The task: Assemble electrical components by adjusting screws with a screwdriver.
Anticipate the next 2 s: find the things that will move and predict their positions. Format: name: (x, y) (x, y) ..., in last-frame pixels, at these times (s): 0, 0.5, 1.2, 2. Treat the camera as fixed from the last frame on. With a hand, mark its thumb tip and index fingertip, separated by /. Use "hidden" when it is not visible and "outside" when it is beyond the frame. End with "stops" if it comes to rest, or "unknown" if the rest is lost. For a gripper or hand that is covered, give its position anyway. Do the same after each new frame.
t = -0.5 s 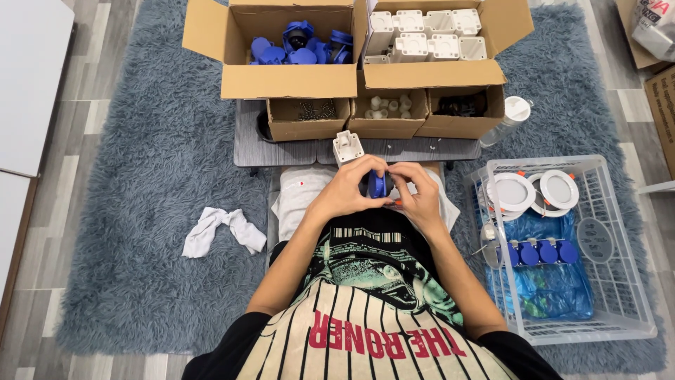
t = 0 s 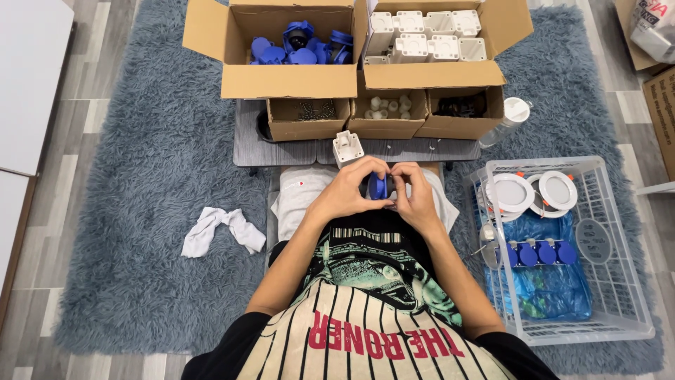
blue and black socket: (378, 186) (380, 186) (346, 159) (313, 155)
black rubber gasket: hidden (390, 185) (490, 120) hidden
left hand: (389, 203)/(380, 180) (393, 203)/(380, 180) (355, 168)/(338, 148) (291, 147)/(317, 137)
right hand: (396, 174)/(393, 173) (397, 175)/(393, 171) (483, 115)/(484, 106) (404, 213)/(397, 207)

